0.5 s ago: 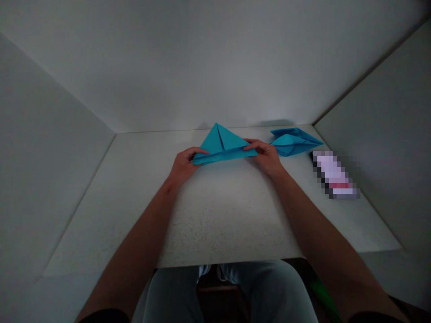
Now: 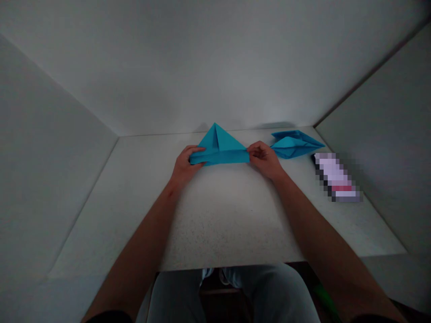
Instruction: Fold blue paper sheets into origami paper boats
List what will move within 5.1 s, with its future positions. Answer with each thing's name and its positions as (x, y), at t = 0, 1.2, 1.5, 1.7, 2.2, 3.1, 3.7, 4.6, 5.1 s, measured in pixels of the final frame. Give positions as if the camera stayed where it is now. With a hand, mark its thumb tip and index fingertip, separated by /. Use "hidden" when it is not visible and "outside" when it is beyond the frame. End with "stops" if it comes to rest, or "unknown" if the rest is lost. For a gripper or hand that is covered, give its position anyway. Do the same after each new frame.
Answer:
blue folded paper sheet: (218, 148) (224, 153) (226, 153) (223, 154) (223, 157) (225, 159) (229, 158) stops
left hand: (203, 162)/(204, 150) (202, 153)/(198, 151) (194, 156)/(204, 149) (204, 159)/(205, 150) (205, 152)/(201, 152) (196, 154)/(204, 149) (206, 164)/(205, 148) (205, 157)/(206, 153) (205, 157)/(208, 152)
right hand: (246, 158)/(247, 152) (249, 149)/(254, 140) (253, 149)/(247, 146) (248, 155)/(246, 147) (244, 154)/(247, 149) (253, 152)/(244, 144) (248, 149)/(246, 147) stops

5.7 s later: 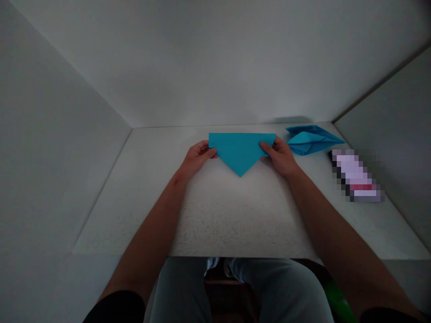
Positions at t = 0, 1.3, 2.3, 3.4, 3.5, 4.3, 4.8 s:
blue folded paper sheet: (240, 152) (234, 148) (237, 154) (236, 138) stops

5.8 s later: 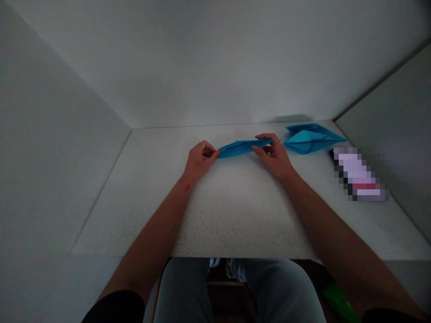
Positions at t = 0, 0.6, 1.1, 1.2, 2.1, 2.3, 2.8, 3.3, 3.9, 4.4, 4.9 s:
blue folded paper sheet: (241, 148) (239, 157) (248, 151) (247, 151) (228, 146) (229, 147) (233, 148) (230, 151) (231, 151) (233, 152) (238, 151)
left hand: (223, 151)/(213, 153) (229, 162)/(232, 148) (233, 164)/(241, 148) (230, 160)/(237, 144) (222, 149)/(219, 144) (227, 156)/(222, 146) (225, 156)/(225, 144) (221, 147)/(220, 149) (228, 158)/(224, 143) (226, 152)/(223, 146) (223, 154)/(224, 145)
right hand: (251, 148)/(256, 138) (243, 156)/(244, 138) (242, 152)/(242, 145) (242, 152)/(242, 142) (245, 153)/(239, 147) (241, 157)/(240, 142) (242, 157)/(242, 141) (241, 152)/(242, 147) (241, 154)/(241, 146) (241, 153)/(244, 141) (258, 137)/(248, 140)

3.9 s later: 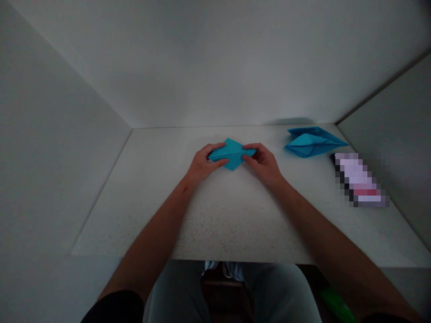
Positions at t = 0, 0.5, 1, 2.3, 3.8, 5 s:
blue folded paper sheet: (232, 153) (234, 154) (239, 153) (230, 142) (233, 161) (233, 151)
left hand: (228, 160)/(225, 145) (227, 154)/(224, 147) (224, 156)/(225, 147) (224, 157)/(220, 140) (234, 177)/(235, 150) (226, 155)/(224, 154)
right hand: (242, 157)/(242, 148) (243, 156)/(245, 144) (259, 140)/(249, 143) (248, 151)/(251, 136) (234, 175)/(230, 148) (243, 155)/(237, 154)

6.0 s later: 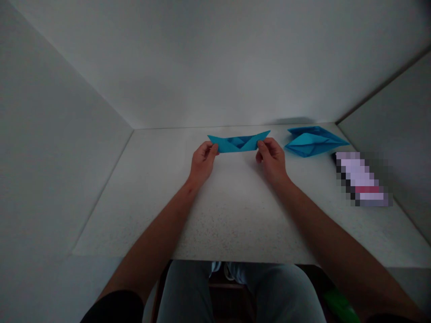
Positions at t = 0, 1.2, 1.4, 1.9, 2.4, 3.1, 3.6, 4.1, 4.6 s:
blue folded paper sheet: (238, 144) (225, 151) (225, 150) (227, 153) (305, 172) (323, 160) (294, 171) (222, 142) (227, 148)
left hand: (217, 144)/(218, 148) (199, 136)/(207, 143) (196, 135)/(206, 142) (198, 135)/(209, 144) (219, 146)/(222, 150) (220, 149)/(221, 151) (219, 147)/(222, 151) (215, 146)/(209, 133) (221, 142)/(224, 136)
right hand: (258, 141)/(258, 147) (255, 146)/(243, 163) (255, 147)/(240, 155) (248, 163)/(244, 151) (338, 200)/(325, 193) (330, 198)/(334, 179) (303, 183)/(298, 180) (228, 157)/(225, 157) (235, 143)/(235, 145)

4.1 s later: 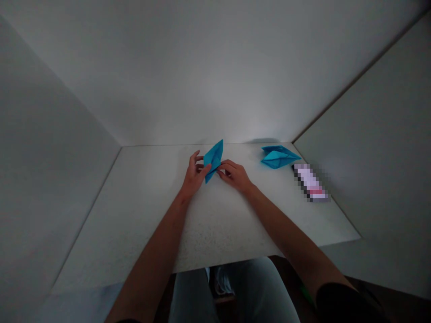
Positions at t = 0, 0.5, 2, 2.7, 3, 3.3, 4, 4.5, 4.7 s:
blue folded paper sheet: (213, 159) (217, 163) (222, 164) (222, 167) (218, 163) (220, 156) (219, 155) (220, 167) (221, 166)
left hand: (209, 163)/(201, 151) (212, 158)/(213, 153) (217, 153)/(218, 152) (219, 153)/(214, 157) (215, 151)/(210, 156) (222, 158)/(216, 160) (219, 156)/(213, 150) (219, 158)/(217, 149) (218, 159)/(217, 147)
right hand: (219, 171)/(216, 172) (223, 159)/(223, 161) (222, 164)/(222, 160) (225, 159)/(224, 161) (222, 162)/(225, 164) (225, 159)/(228, 158) (227, 155)/(226, 158) (224, 164)/(225, 162) (224, 161)/(226, 159)

